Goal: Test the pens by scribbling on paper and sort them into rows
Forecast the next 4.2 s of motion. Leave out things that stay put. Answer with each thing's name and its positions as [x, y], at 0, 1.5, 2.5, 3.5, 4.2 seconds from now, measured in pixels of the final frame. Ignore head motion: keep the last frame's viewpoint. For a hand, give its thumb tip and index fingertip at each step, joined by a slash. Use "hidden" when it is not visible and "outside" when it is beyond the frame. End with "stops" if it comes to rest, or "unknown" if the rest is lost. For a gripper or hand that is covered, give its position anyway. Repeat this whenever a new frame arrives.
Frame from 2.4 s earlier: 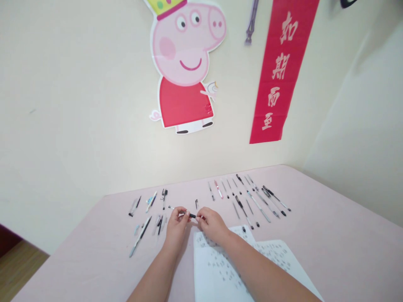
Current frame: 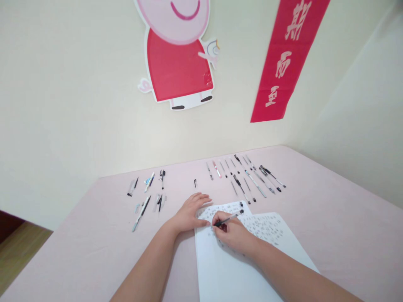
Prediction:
clear gel pen with black grip: [228, 219] [225, 220] [227, 216] [225, 220] [221, 210]
left hand: [209, 226]/[213, 202] [205, 228]/[212, 206] [204, 229]/[212, 206] [193, 192]/[196, 189] [196, 183]/[197, 177]
right hand: [215, 228]/[213, 228] [215, 229]/[212, 232] [216, 225]/[214, 227] [216, 219]/[210, 216] [217, 212]/[210, 200]

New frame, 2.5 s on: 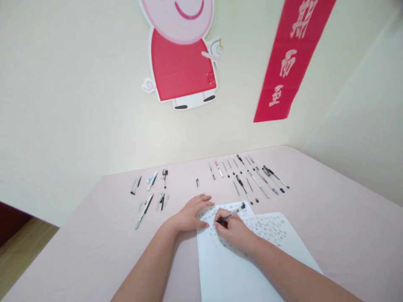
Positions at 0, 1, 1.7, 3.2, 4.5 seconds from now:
clear gel pen with black grip: [229, 216] [229, 220] [225, 209] [218, 197] [223, 207]
pen cap with black clip: [197, 182] [197, 182] [197, 179] [211, 192] [213, 192]
left hand: [206, 228]/[214, 206] [195, 192]/[198, 189] [199, 182]/[199, 176] [212, 187]/[209, 187] [213, 187]/[210, 185]
right hand: [218, 225]/[216, 226] [218, 219]/[213, 216] [219, 212]/[212, 200] [224, 206]/[214, 201] [220, 212]/[212, 203]

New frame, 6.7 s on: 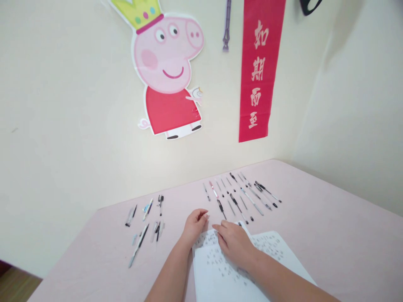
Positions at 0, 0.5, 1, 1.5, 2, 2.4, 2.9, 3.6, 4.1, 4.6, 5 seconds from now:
clear pen barrel: [154, 232] [154, 232] [158, 228] [161, 225] [163, 222] [174, 221] [175, 220] [168, 217] stops
black ink refill: [158, 232] [158, 232] [158, 232] [158, 232] [168, 230] [180, 227] [181, 229] stops
clear pen cap: [163, 227] [163, 227] [163, 227] [163, 227] [171, 226] [183, 224] [185, 224] [185, 224] hidden hidden hidden
left hand: [208, 215]/[208, 212] [195, 215]/[199, 214] [150, 225]/[153, 224] [151, 228]/[155, 227] [162, 227]/[166, 220] [174, 227]/[177, 219] [177, 229]/[179, 221] [174, 218]/[170, 211] [172, 218]/[169, 214] stops
right hand: [220, 234]/[212, 229] [217, 247]/[208, 248] [217, 247]/[208, 247] [217, 247]/[207, 245] [217, 247]/[207, 246] [217, 246]/[207, 246] [217, 246]/[207, 245] [206, 236]/[197, 231] [182, 223]/[182, 221] stops

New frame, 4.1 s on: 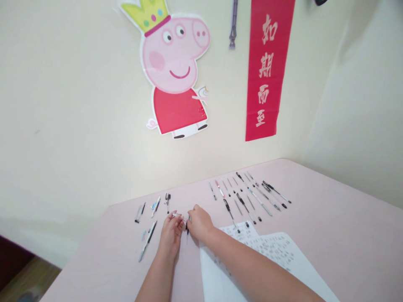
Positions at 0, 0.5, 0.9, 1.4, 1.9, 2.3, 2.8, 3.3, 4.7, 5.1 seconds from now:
clear pen barrel: [176, 216] [176, 216] [175, 215] [176, 215] [175, 216] [172, 216] [166, 216] [165, 216] [182, 215] [183, 214]
left hand: [179, 216]/[176, 212] [180, 216]/[176, 212] [179, 216]/[175, 214] [178, 216]/[175, 214] [179, 216]/[175, 213] [176, 215]/[171, 213] [171, 214]/[165, 212] [170, 214]/[167, 214] [188, 215]/[182, 216] [189, 217]/[184, 218]
right hand: [189, 221]/[189, 219] [188, 222]/[188, 222] [188, 220]/[188, 221] [188, 213]/[188, 215] [188, 215]/[188, 217] [190, 215]/[187, 216] [188, 218]/[183, 217] [177, 213]/[172, 210] [189, 205]/[191, 206] [189, 205]/[188, 207]

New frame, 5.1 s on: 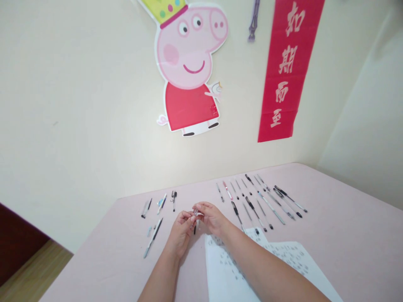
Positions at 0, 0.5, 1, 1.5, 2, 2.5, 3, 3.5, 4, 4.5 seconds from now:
clear pen barrel: [191, 215] [192, 216] [186, 214] [188, 215] [189, 216] [189, 216] [184, 212] stops
left hand: [196, 218]/[191, 218] [198, 218]/[197, 213] [192, 216]/[190, 212] [191, 218]/[193, 214] [192, 219]/[195, 215] [194, 218]/[196, 215] [189, 214]/[187, 210] stops
right hand: [197, 206]/[196, 208] [198, 206]/[199, 204] [197, 206]/[196, 200] [197, 208]/[193, 205] [197, 208]/[196, 202] [197, 207]/[194, 206] [192, 227]/[191, 226] [190, 230]/[191, 231] [192, 228]/[192, 228] [194, 225]/[194, 227]

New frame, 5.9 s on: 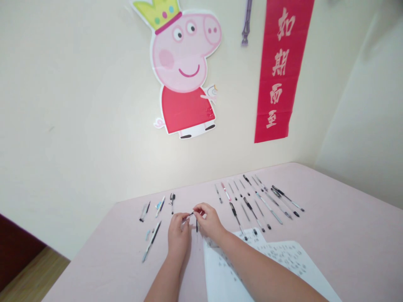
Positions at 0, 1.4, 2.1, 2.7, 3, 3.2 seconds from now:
black ink refill: [197, 226] [199, 222] [194, 221] [199, 202] [204, 197] [206, 197]
right hand: [196, 213]/[193, 212] [196, 225]/[198, 219] [197, 227]/[196, 224] [201, 208]/[199, 209] [202, 203]/[202, 206] [202, 203]/[203, 206]

